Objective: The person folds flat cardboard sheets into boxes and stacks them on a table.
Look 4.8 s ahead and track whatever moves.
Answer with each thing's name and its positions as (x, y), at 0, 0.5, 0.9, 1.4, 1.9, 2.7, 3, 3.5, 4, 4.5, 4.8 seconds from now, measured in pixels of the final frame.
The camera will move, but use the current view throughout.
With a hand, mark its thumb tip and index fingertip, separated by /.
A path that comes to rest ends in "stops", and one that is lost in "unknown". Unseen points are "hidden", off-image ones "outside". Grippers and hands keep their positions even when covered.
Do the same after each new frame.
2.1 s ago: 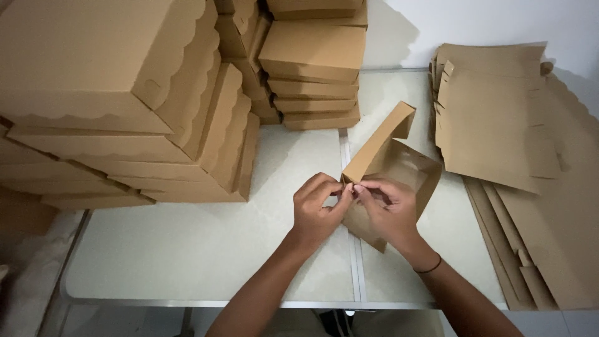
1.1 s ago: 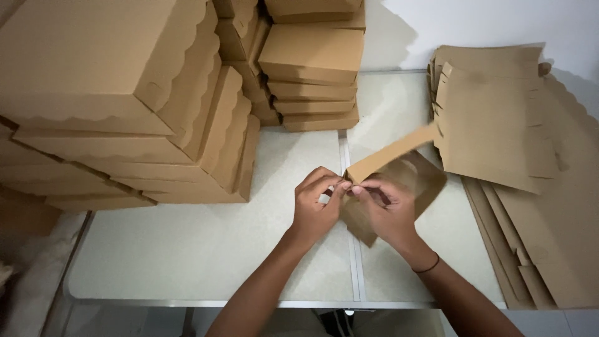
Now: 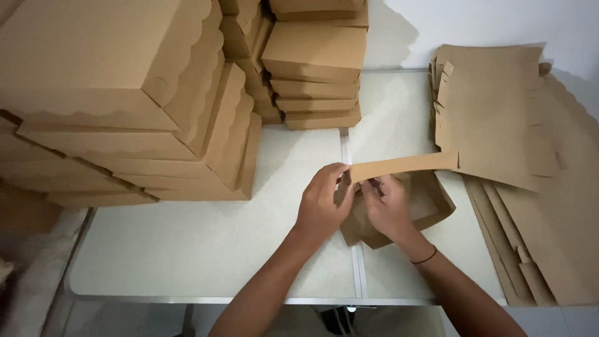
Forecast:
small brown cardboard box: (398, 189) (353, 171) (342, 158) (362, 158) (352, 166) (358, 158) (357, 159) (352, 159) (347, 156) stops
left hand: (352, 183)/(345, 166) (293, 166)/(287, 141) (316, 161)/(308, 145) (354, 190)/(353, 198) (348, 194)/(353, 201) (369, 190)/(371, 192) (365, 190)/(371, 191) (355, 184)/(357, 181) (352, 184)/(353, 181) (358, 185)/(358, 176) (359, 183)/(360, 174)
right hand: (369, 183)/(362, 172) (334, 234)/(337, 203) (364, 201)/(362, 198) (369, 193)/(376, 192) (367, 200)/(367, 192) (371, 176)/(387, 165) (369, 178)/(386, 165) (376, 179)/(390, 169) (375, 178)/(386, 177) (363, 185)/(380, 160) (372, 183)/(384, 166)

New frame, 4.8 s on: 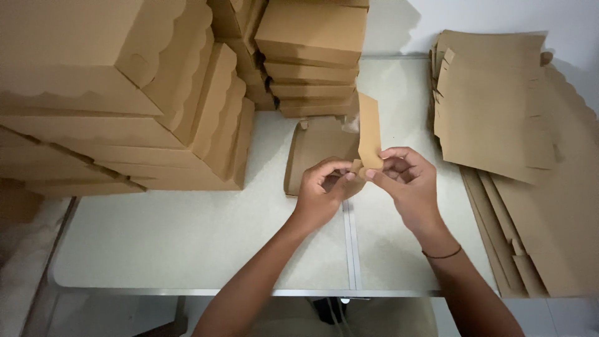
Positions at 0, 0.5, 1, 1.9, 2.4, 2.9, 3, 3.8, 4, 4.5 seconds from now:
small brown cardboard box: (341, 146) (337, 152) (339, 151) (321, 138) (321, 141) (323, 147) (322, 147) (326, 155) (326, 153) (349, 151)
left hand: (356, 173)/(357, 165) (350, 176)/(349, 170) (353, 176)/(352, 169) (343, 172)/(331, 162) (330, 164)/(320, 161) (341, 171)/(333, 172) (342, 172)/(335, 174) (358, 182)/(355, 167) (353, 182)/(351, 174) (356, 188)/(356, 187)
right hand: (369, 174)/(382, 156) (365, 179)/(373, 164) (368, 166)/(376, 158) (352, 184)/(357, 170) (351, 196)/(350, 171) (360, 174)/(364, 174) (361, 174)/(364, 172) (365, 168)/(367, 163) (362, 171)/(366, 166) (434, 134)/(412, 130)

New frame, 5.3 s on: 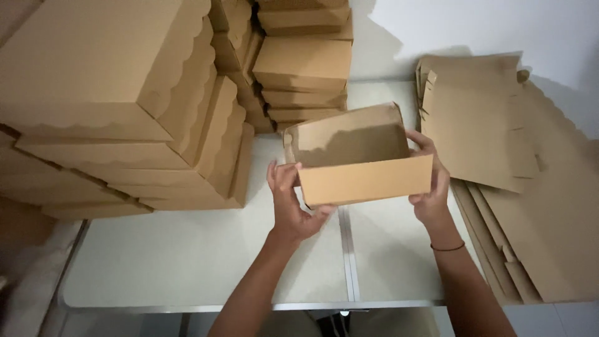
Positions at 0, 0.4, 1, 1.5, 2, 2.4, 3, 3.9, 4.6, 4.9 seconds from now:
small brown cardboard box: (358, 159) (357, 155) (353, 157) (340, 169) (346, 166) (348, 167) (353, 169) (360, 164) (361, 165) (349, 166)
left hand: (334, 214)/(303, 167) (314, 192)/(307, 156) (308, 177)/(302, 143) (288, 167)/(287, 158) (290, 166)/(292, 150) (294, 169)/(294, 153) (297, 167)/(298, 150) (307, 174)/(295, 141) (325, 173)/(315, 163) (353, 194)/(313, 156)
right hand: (419, 201)/(408, 150) (407, 197)/(397, 155) (404, 180)/(398, 141) (383, 183)/(397, 167) (387, 180)/(401, 156) (399, 175)/(399, 156) (400, 173)/(403, 159) (412, 171)/(402, 144) (422, 154)/(415, 162) (331, 201)/(346, 168)

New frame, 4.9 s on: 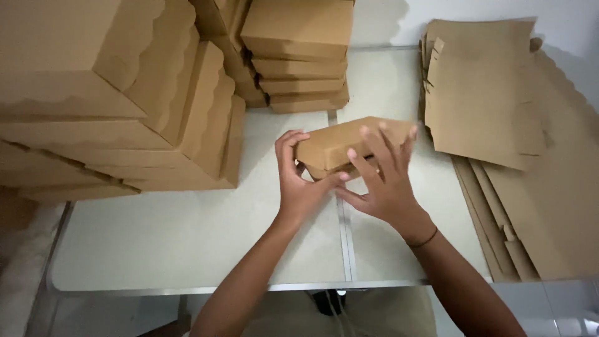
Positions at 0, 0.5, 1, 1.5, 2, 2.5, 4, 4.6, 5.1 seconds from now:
small brown cardboard box: (348, 147) (326, 146) (338, 88) (326, 86) (301, 94) (284, 78) (291, 5) stops
left hand: (352, 177)/(309, 135) (343, 174)/(284, 128) (319, 95)/(270, 29) (292, 63)/outside (224, 89)/(223, 19) (260, 46)/(197, 19) (51, 140)/outside (2, 158)/outside (193, 183)/(110, 55)
right hand: (329, 184)/(346, 149) (335, 165)/(337, 123) (371, 111)/(375, 45) (345, 98)/(351, 46) (309, 116)/(310, 49) (329, 126)/(330, 46) (308, 62)/(320, 5) (327, 56)/(328, 62) (484, 45)/(486, 30)

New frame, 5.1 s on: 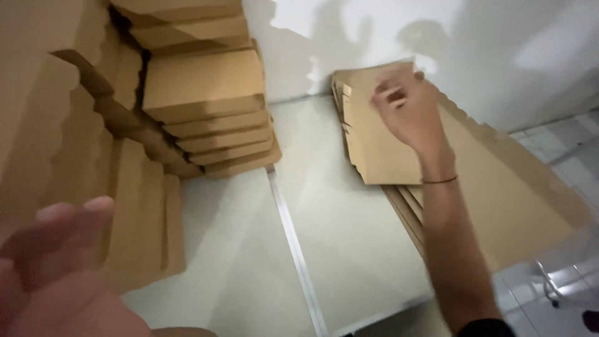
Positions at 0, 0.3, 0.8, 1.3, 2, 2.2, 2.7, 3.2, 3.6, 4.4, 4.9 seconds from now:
die-cut brown cardboard sheet: (384, 131) (392, 128) (393, 122) (396, 120) (356, 177) (329, 197) (310, 234) (310, 252) (321, 251) (285, 246) (269, 264)
left hand: outside/(3, 266) outside/(29, 315) unknown
right hand: (378, 102)/(376, 89) (390, 191)/(387, 168) (401, 162)/(396, 160) (398, 162)/(399, 164) (368, 238)/(364, 241) (339, 263)/(332, 252) (334, 321)/(313, 306) (328, 299)/(314, 286) (324, 301)/(308, 314) (324, 328)/(323, 306) outside/(323, 322)

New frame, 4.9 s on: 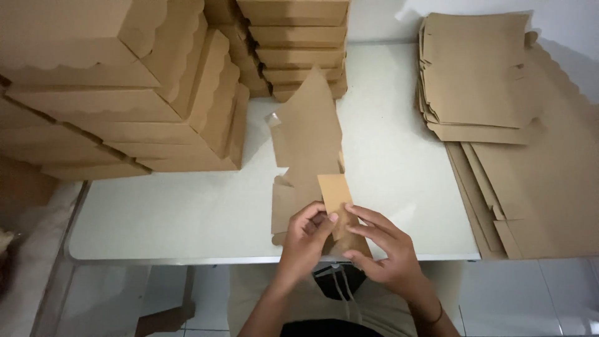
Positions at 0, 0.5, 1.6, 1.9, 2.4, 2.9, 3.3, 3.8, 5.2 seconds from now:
die-cut brown cardboard sheet: (311, 168) (315, 171) (309, 122) (302, 116) (306, 122) (314, 128) (317, 130) (312, 128) (379, 123)
left hand: (337, 214)/(339, 223) (347, 228)/(347, 224) (346, 138)/(348, 135) (337, 142)/(336, 140) (337, 142)/(336, 137) (365, 147)/(356, 141) (357, 147)/(348, 147) (359, 152)/(348, 151) (331, 160)/(342, 168)
right hand: (345, 254)/(347, 230) (359, 234)/(362, 240) (351, 125)/(362, 127) (353, 135)/(354, 126) (353, 144)/(353, 142) (358, 140)/(363, 143) (360, 139)/(365, 141) (361, 136)/(364, 126) (460, 97)/(438, 115)

